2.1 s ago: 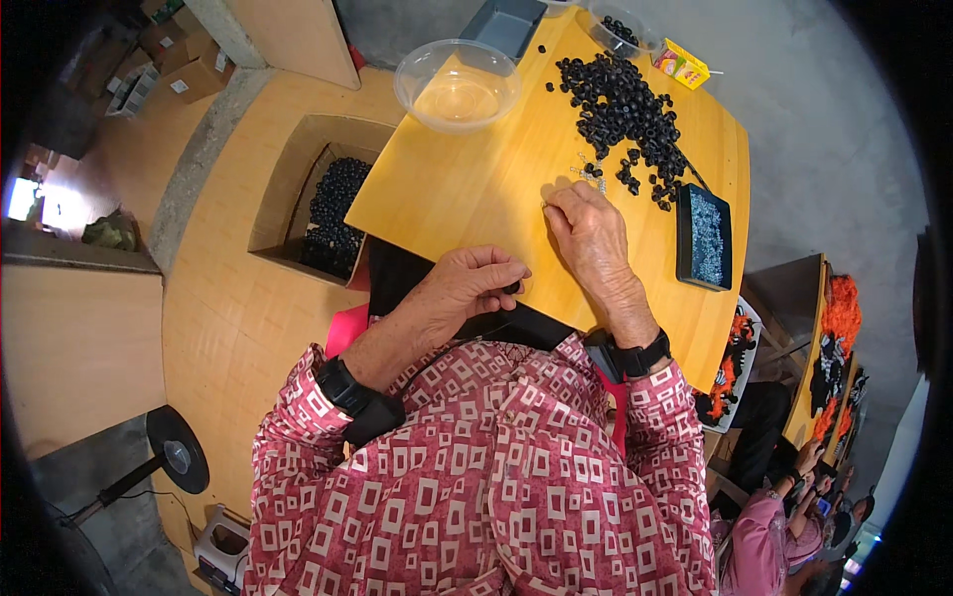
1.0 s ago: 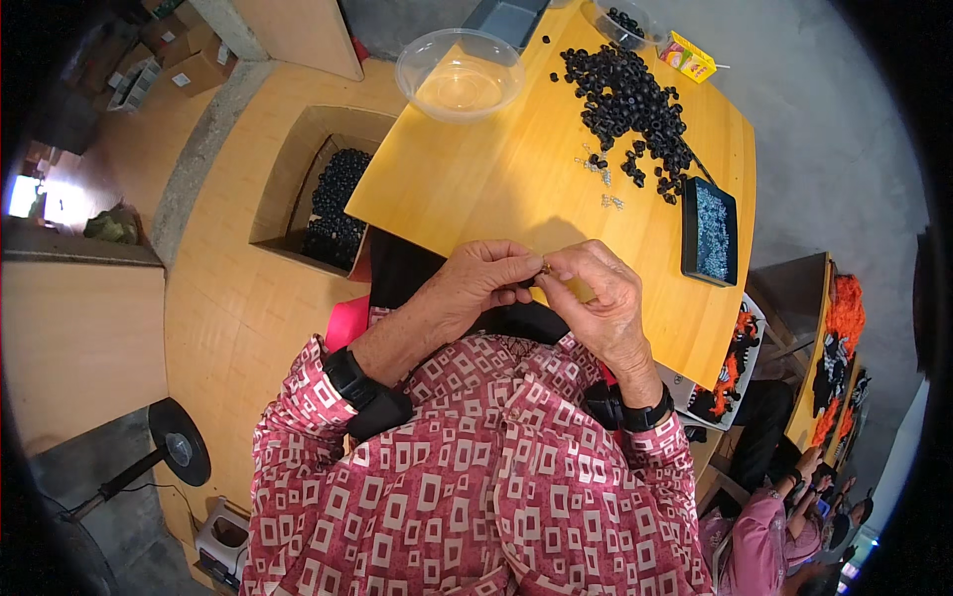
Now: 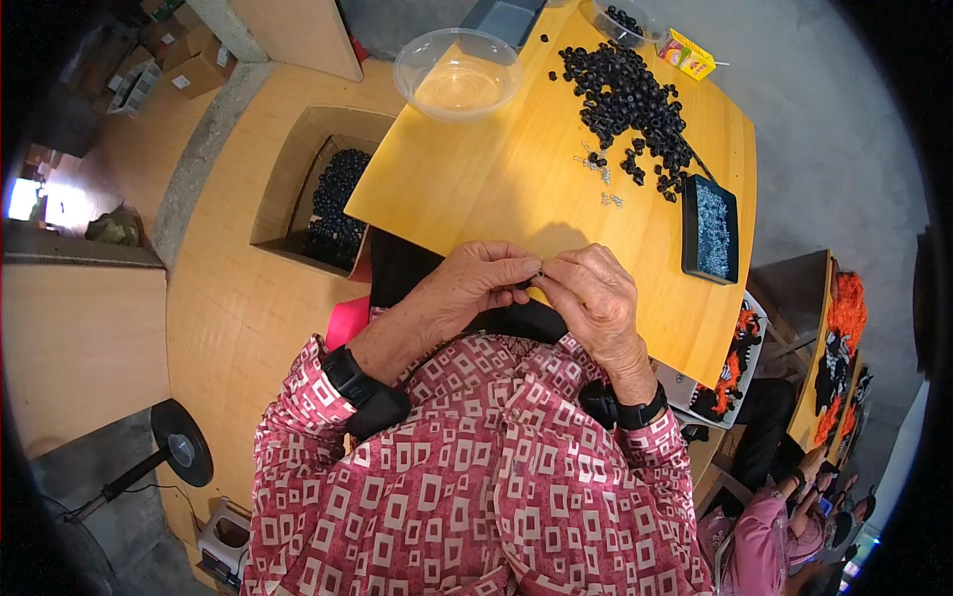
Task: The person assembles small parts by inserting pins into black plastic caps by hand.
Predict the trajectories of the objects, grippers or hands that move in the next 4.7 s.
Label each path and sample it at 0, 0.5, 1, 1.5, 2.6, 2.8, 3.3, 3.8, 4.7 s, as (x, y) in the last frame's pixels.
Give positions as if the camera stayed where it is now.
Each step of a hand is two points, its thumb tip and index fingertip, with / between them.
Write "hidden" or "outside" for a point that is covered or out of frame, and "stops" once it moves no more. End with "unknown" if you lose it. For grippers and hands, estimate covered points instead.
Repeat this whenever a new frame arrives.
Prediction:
black plastic cap: (526, 283) hidden hidden hidden (534, 285) (535, 277) (539, 263) (540, 267) (546, 273)
left hand: (529, 262)/(537, 269) (532, 266)/(540, 262) (534, 272)/(542, 266) (537, 269)/(541, 272) (533, 265)/(541, 270) (528, 262)/(542, 263) stops
right hand: (544, 284)/(550, 268) (549, 284)/(548, 260) (557, 282)/(557, 260) (549, 288)/(555, 266) (550, 287)/(557, 271) (554, 283)/(560, 270) (565, 281)/(570, 268) (570, 282)/(574, 270) (557, 292)/(566, 276)

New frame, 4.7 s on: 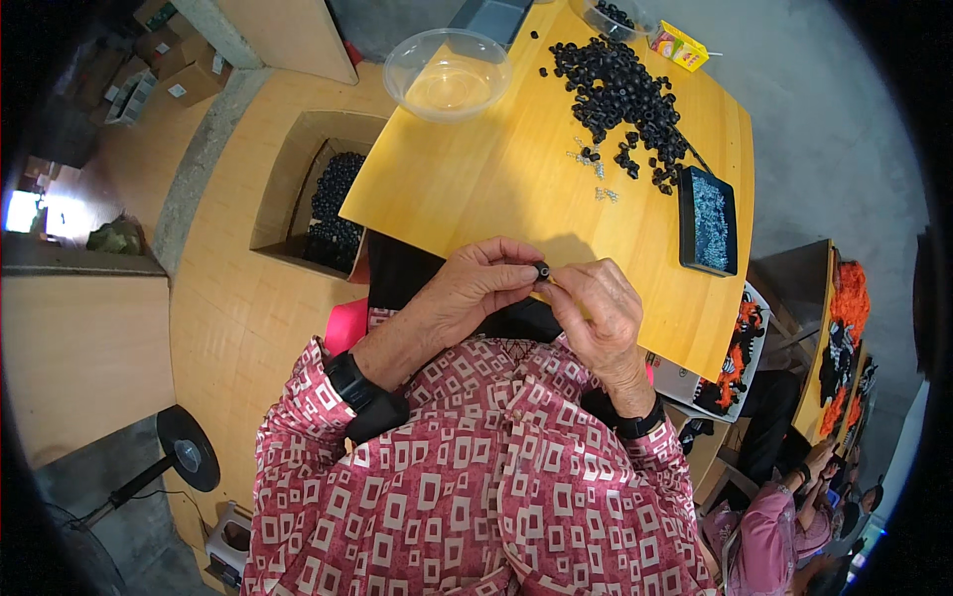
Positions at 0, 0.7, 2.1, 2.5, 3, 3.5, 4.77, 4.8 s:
black plastic insert piece: hidden hidden hidden hidden (638, 154) (597, 251) (585, 254) (586, 254)
right hand: (551, 291)/(560, 274) (554, 299)/(554, 277) (544, 294)/(548, 271) (669, 164)/(670, 157) (645, 162)/(643, 152) (594, 261)/(602, 242) (592, 258)/(594, 247) (592, 258)/(595, 247)

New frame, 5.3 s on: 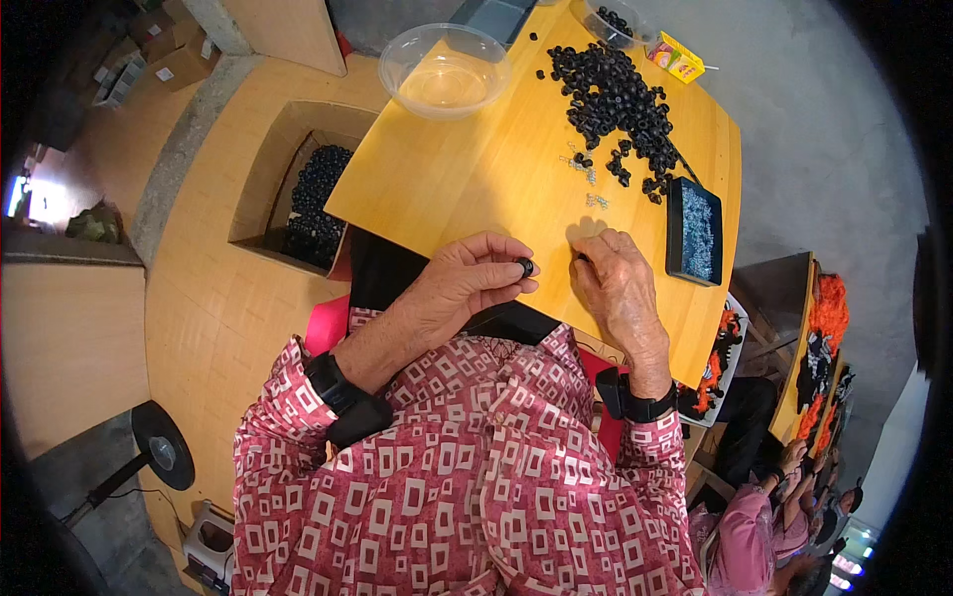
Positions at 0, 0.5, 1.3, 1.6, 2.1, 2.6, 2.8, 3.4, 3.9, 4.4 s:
black plastic cap: (524, 267) (524, 267) (529, 291) (531, 289) (538, 291) (540, 292) (538, 294) (544, 290) (542, 290) (536, 296)
small metal spring pin: (529, 268) (529, 267) hidden hidden (542, 292) (545, 292) (545, 292) (548, 291) hidden hidden
black plastic insert piece: (578, 256) (575, 261) (538, 282) (541, 280) (562, 291) (553, 294) (547, 298) (563, 298) (551, 295) hidden
left hand: (514, 265)/(524, 254) (512, 264)/(521, 251) (523, 274)/(533, 277) (522, 276)/(532, 272) (527, 287)/(539, 273) (530, 290)/(537, 273) (529, 293)/(535, 279) (534, 290)/(540, 274) (532, 290)/(537, 273) (531, 292)/(537, 281)
right hand: (585, 262)/(587, 250) (581, 271)/(588, 258) (545, 292)/(546, 273) (548, 292)/(546, 271) (565, 300)/(571, 285) (553, 309)/(563, 292) (553, 311)/(561, 291) (565, 310)/(573, 290) (556, 311)/(561, 286) (567, 318)/(554, 289)

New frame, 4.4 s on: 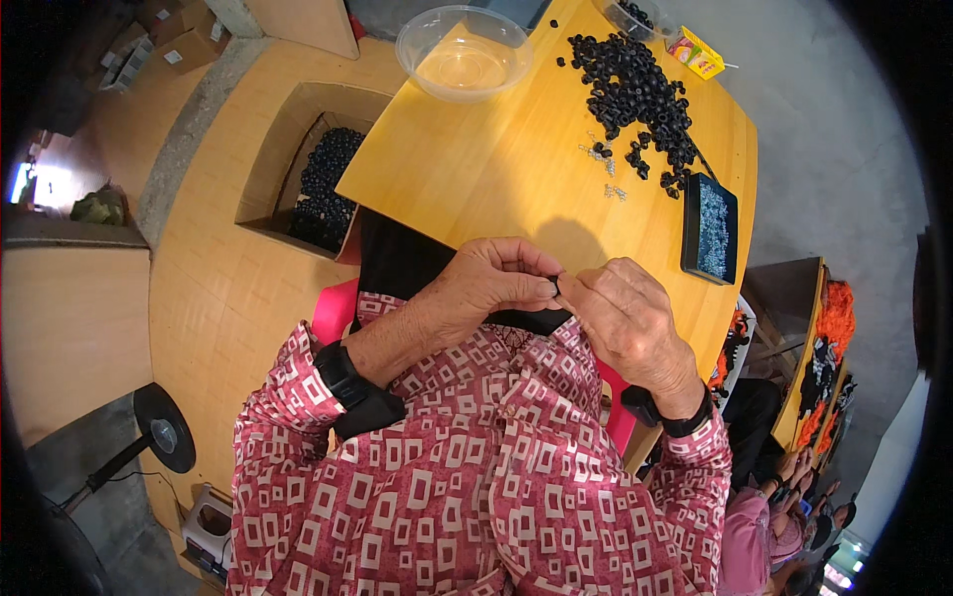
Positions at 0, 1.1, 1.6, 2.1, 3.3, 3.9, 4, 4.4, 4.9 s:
black plastic cap: (552, 286) hidden (563, 318) (561, 303) (572, 289) (558, 263) (561, 266) (563, 272) (565, 273)
black plastic insert piece: hidden hidden (568, 318) (569, 298) hidden (563, 254) (564, 257) (568, 268) (571, 268)
left hand: (548, 282)/(554, 271) (556, 312)/(568, 265) (559, 314)/(570, 263) (559, 299)/(568, 248) (557, 297)/(579, 272) (552, 274)/(557, 258) (551, 272)/(556, 259) (554, 277)/(562, 266) (557, 279)/(564, 268)
right hand: (583, 310)/(573, 280) (549, 341)/(551, 294) (554, 336)/(563, 299) (554, 314)/(568, 280) (583, 290)/(564, 273) (580, 284)/(587, 260) (585, 282)/(593, 245) (584, 276)/(577, 256) (584, 280)/(579, 261)

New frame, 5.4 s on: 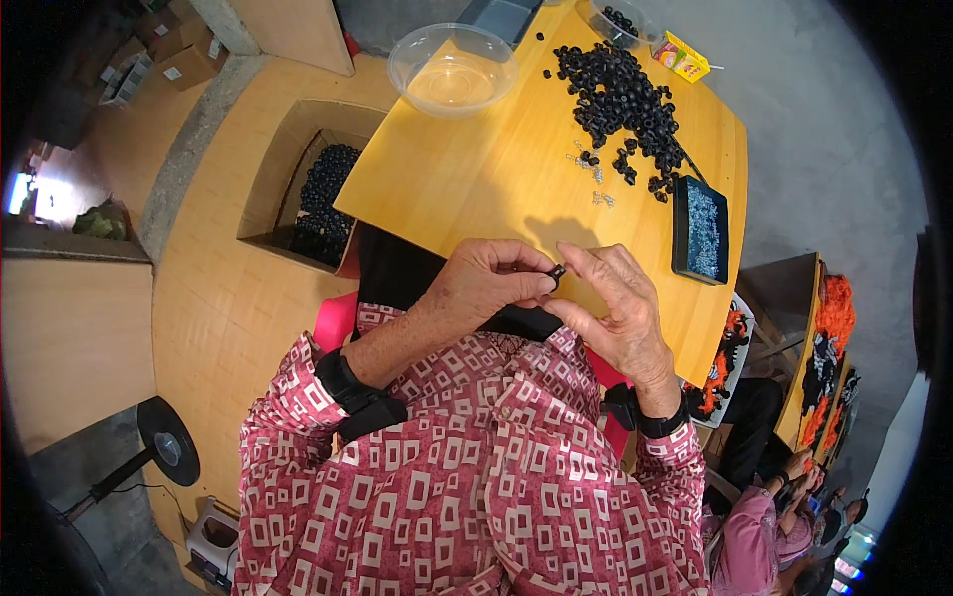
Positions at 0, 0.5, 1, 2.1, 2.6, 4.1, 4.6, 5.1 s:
black plastic insert piece: (560, 270) (556, 277) hidden (557, 282) hidden hidden (556, 278) (557, 289)
left hand: (546, 282)/(550, 275) (544, 290)/(546, 280) (539, 293)/(545, 284) (541, 290)/(548, 278) (541, 293)/(545, 283) (543, 300)/(548, 289) (544, 292)/(550, 279) (539, 296)/(546, 296)
right hand: (557, 302)/(566, 251) (552, 302)/(567, 266) (551, 304)/(564, 282) (548, 305)/(566, 281) (550, 304)/(564, 286) (558, 303)/(557, 289) (547, 310)/(563, 265) (550, 306)/(569, 277)

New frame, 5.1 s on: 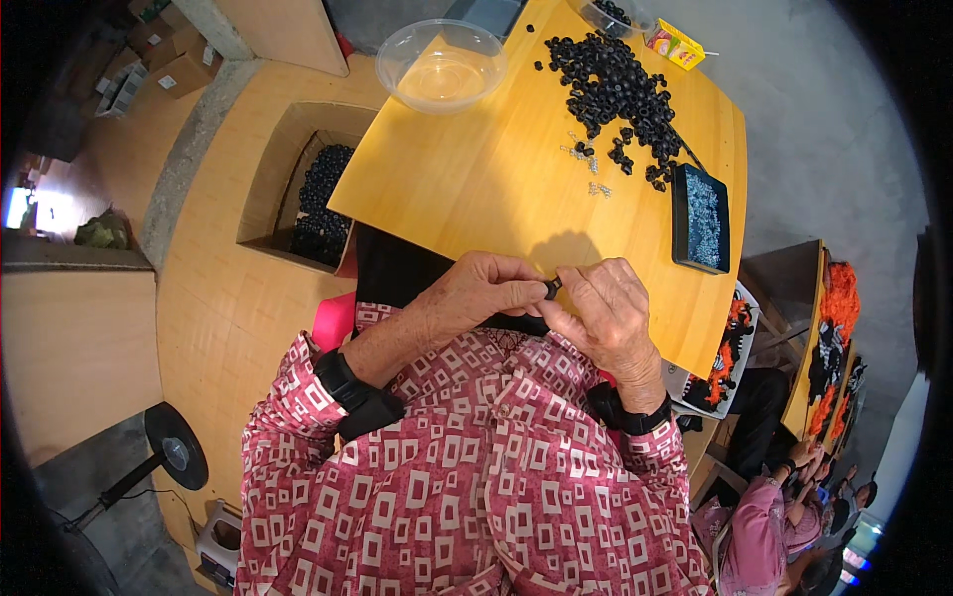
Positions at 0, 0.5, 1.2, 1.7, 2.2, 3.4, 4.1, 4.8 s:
left hand: (539, 291)/(546, 290) (543, 294)/(550, 290) (543, 292)/(554, 283) (545, 291)/(553, 281) (546, 292)/(557, 279) (539, 274)/(548, 270) stops

